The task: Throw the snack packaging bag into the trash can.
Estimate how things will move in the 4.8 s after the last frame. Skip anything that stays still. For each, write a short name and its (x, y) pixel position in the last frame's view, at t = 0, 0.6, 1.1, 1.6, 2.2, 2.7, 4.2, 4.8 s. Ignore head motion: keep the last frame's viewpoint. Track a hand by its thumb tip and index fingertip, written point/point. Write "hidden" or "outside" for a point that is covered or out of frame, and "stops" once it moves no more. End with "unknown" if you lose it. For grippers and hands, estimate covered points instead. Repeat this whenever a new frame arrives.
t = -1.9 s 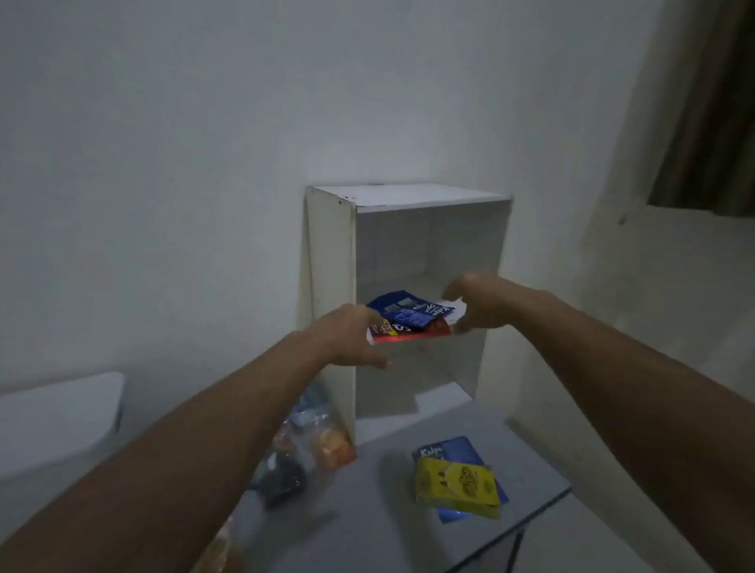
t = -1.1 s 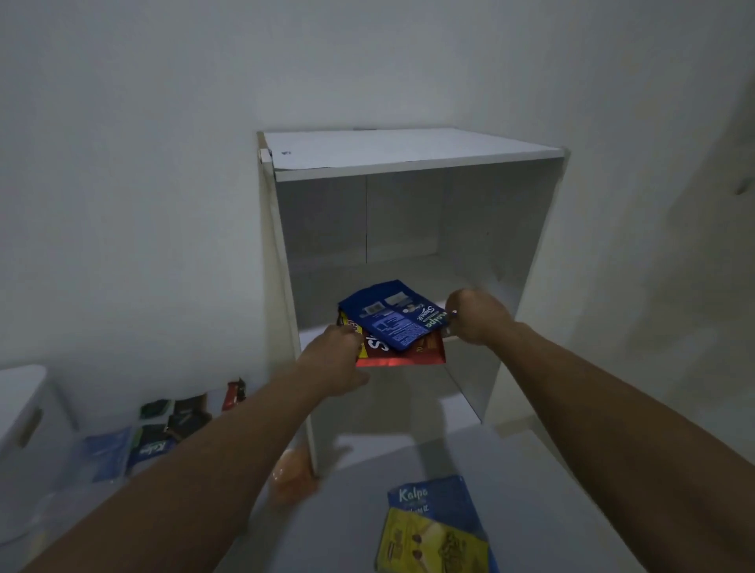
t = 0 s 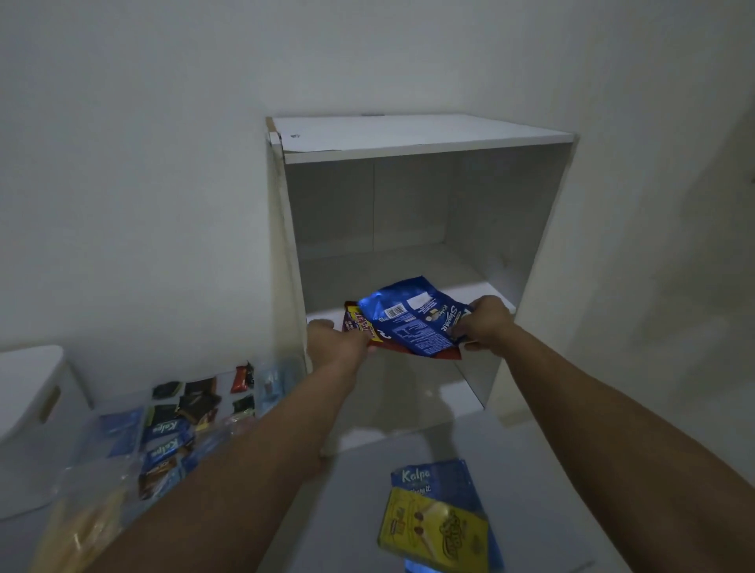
dark blue snack pouch: (415, 315) (574, 497) outside outside outside stops
red snack pouch: (375, 334) (446, 490) outside outside outside stops
blue Kalpa snack pouch: (441, 496) (441, 496) (441, 496) (441, 496) (441, 496) (441, 496) (480, 533) outside
yellow snack box: (434, 530) (434, 530) (434, 530) (434, 530) (434, 530) (434, 530) outside outside
left hand: (371, 335)/(339, 321) (425, 482)/(425, 491) outside outside outside outside (442, 514)/(440, 494) outside
right hand: (447, 337)/(460, 326) (641, 563)/(646, 545) outside outside outside outside outside/(511, 551) outside

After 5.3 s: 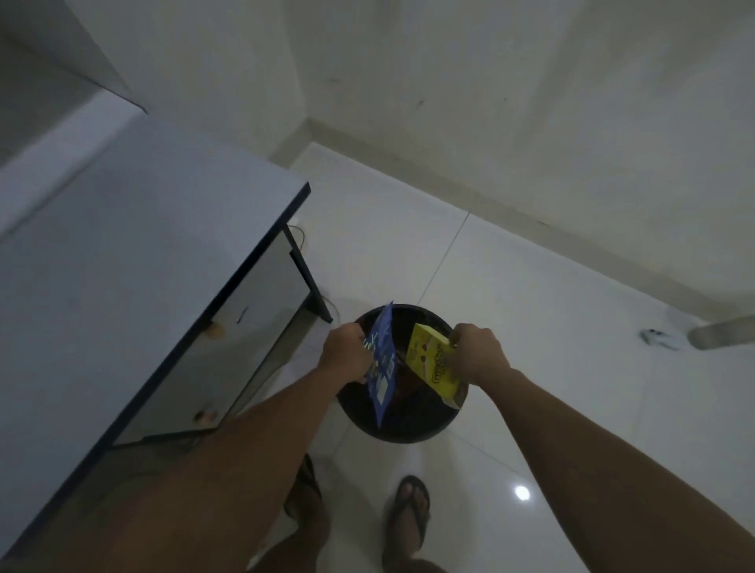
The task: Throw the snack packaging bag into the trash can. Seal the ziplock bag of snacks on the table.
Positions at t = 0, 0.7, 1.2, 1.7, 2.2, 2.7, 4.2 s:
blue Kalpa snack pouch: (382, 364) (387, 382) (387, 382) (387, 382) hidden hidden hidden
yellow snack box: (433, 363) (420, 401) (420, 401) hidden hidden hidden hidden
left hand: (373, 351)/(365, 347) (344, 326)/(316, 323) outside unknown
right hand: (446, 354)/(453, 343) (396, 324)/(414, 292) (54, 363)/(103, 271) outside outside outside outside

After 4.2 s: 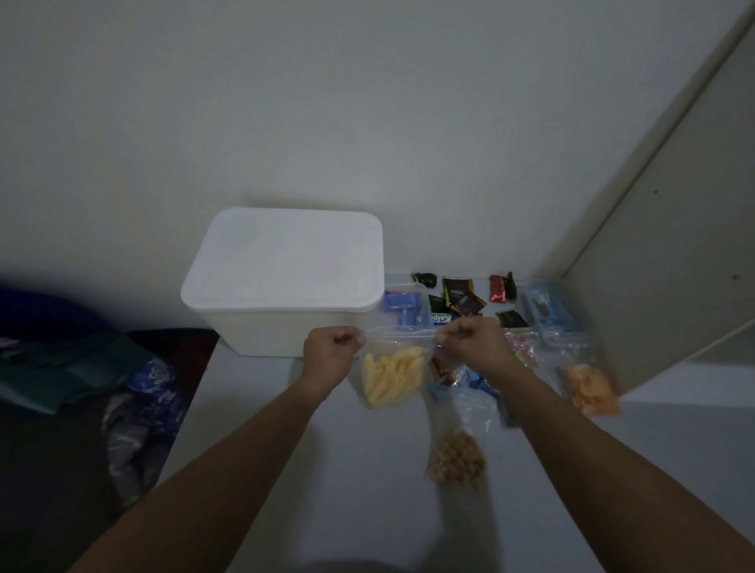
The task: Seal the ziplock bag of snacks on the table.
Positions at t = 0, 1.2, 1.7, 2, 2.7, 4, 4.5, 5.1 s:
ziplock bag of yellow stick snacks: (393, 371) (393, 367) (404, 367) (400, 361) (404, 358) stops
left hand: (362, 336)/(361, 334) (360, 328)/(358, 323) (373, 321)/(374, 324) (382, 315)/(381, 317) (406, 311)/(404, 312) (402, 311)/(401, 310) (394, 305)/(392, 303) (393, 299)/(387, 296)
right hand: (441, 340)/(439, 338) (447, 333)/(445, 332) (456, 322)/(455, 327) (446, 324)/(448, 328) (432, 318)/(433, 314) (435, 317)/(437, 315) (443, 319)/(445, 319) (454, 311)/(460, 312)

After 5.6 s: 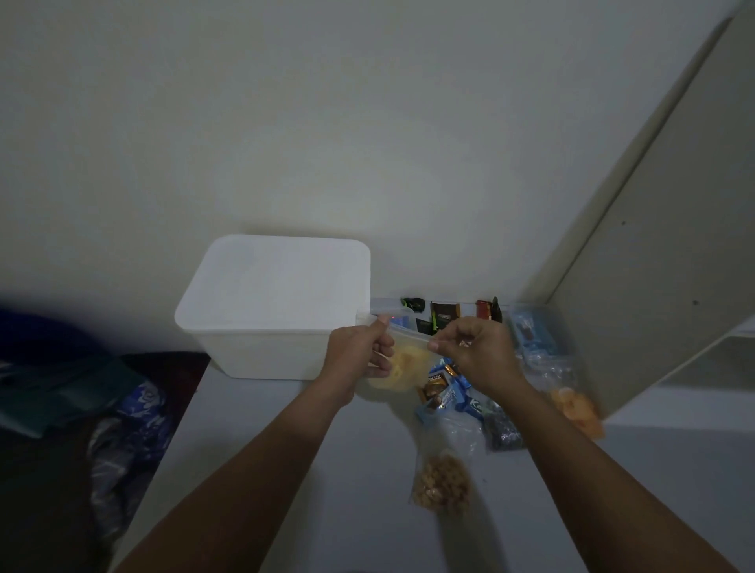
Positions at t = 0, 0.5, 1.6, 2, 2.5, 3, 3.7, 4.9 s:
ziplock bag of yellow stick snacks: (401, 363) (407, 364) (342, 402) (326, 391) (339, 380) stops
ziplock bag of small brown snacks: (444, 476) (444, 476) (444, 476) (444, 476) (444, 476) (444, 473) (435, 383) (437, 364)
left hand: (388, 314)/(393, 343) (395, 344)/(401, 349) (321, 365)/(328, 368) (308, 358)/(294, 360) (390, 391)/(380, 402) (435, 440)/(415, 418) (414, 356)/(412, 346) (432, 320)/(430, 321)
right hand: (429, 344)/(432, 342) (425, 347)/(425, 350) (382, 366)/(383, 367) (365, 352)/(372, 343) (434, 384)/(438, 383) (467, 442)/(476, 432) (466, 370)/(461, 362) (462, 328)/(464, 329)

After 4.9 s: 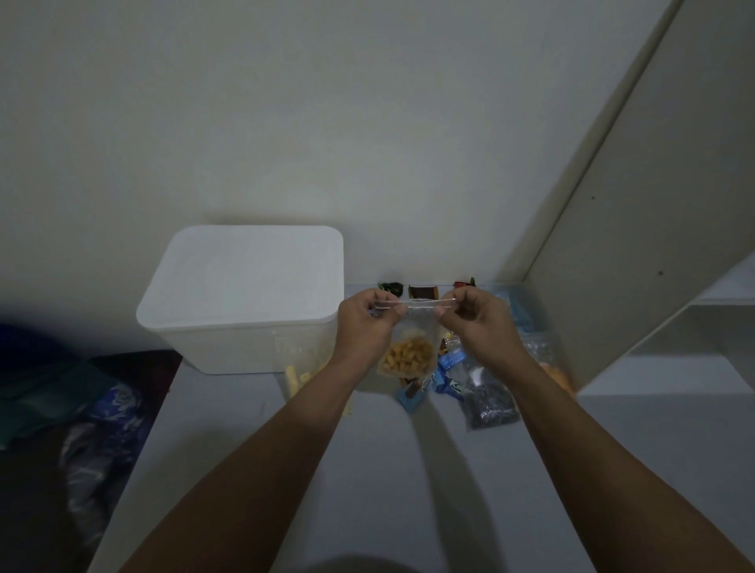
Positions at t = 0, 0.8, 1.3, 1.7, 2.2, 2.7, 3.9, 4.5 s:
ziplock bag of small brown snacks: (409, 348) (412, 351) (406, 351) (404, 350) (410, 342) (408, 343) (333, 418) (341, 414)
left hand: (405, 304)/(402, 305) (407, 306)/(405, 306) (409, 306)/(407, 307) (406, 305)/(403, 303) (397, 301)/(392, 300) (401, 304)/(408, 313) (315, 393)/(316, 391) (344, 372)/(339, 360)
right hand: (436, 310)/(438, 311) (429, 310)/(430, 311) (427, 310)/(427, 307) (435, 309)/(435, 307) (447, 309)/(447, 308) (434, 310)/(435, 311) (360, 380)/(361, 386) (409, 371)/(408, 366)

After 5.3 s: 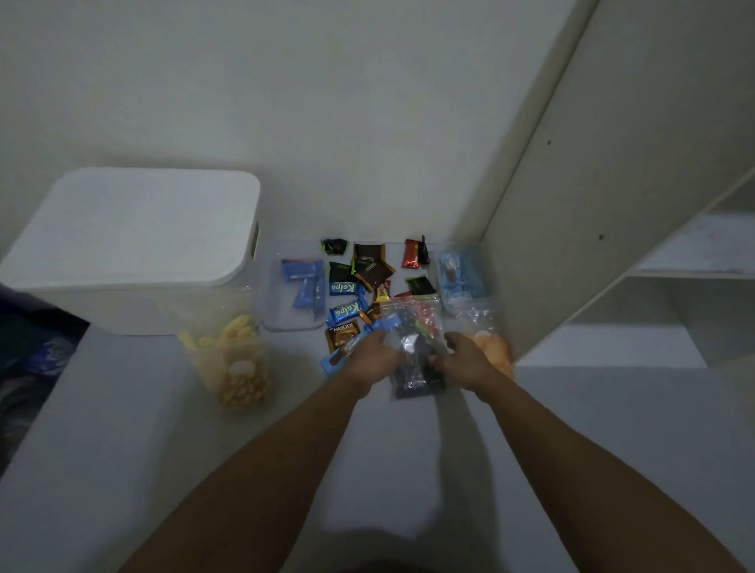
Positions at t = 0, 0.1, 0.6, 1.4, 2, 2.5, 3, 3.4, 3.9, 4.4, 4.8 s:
ziplock bag of dark snacks: (416, 364) (417, 363) (402, 346) (392, 333) (400, 334) (408, 338) (400, 337) (391, 349) (392, 341) (392, 325) (393, 336)
left hand: (403, 356)/(402, 342) (404, 354)/(404, 342) (375, 325)/(374, 317) (364, 296)/(366, 289) (378, 286)/(376, 282) (404, 294)/(405, 289) (394, 292)/(397, 288) (400, 292)/(403, 289) (402, 284)/(401, 283) (382, 278)/(377, 276) (373, 276)/(374, 279)
right hand: (434, 358)/(443, 340) (432, 360)/(440, 342) (435, 314)/(424, 320) (427, 293)/(423, 285) (433, 285)/(431, 287) (428, 289)/(429, 291) (425, 291)/(425, 297) (408, 289)/(406, 292) (414, 289)/(416, 284) (436, 292)/(438, 284) (437, 294)/(439, 291)

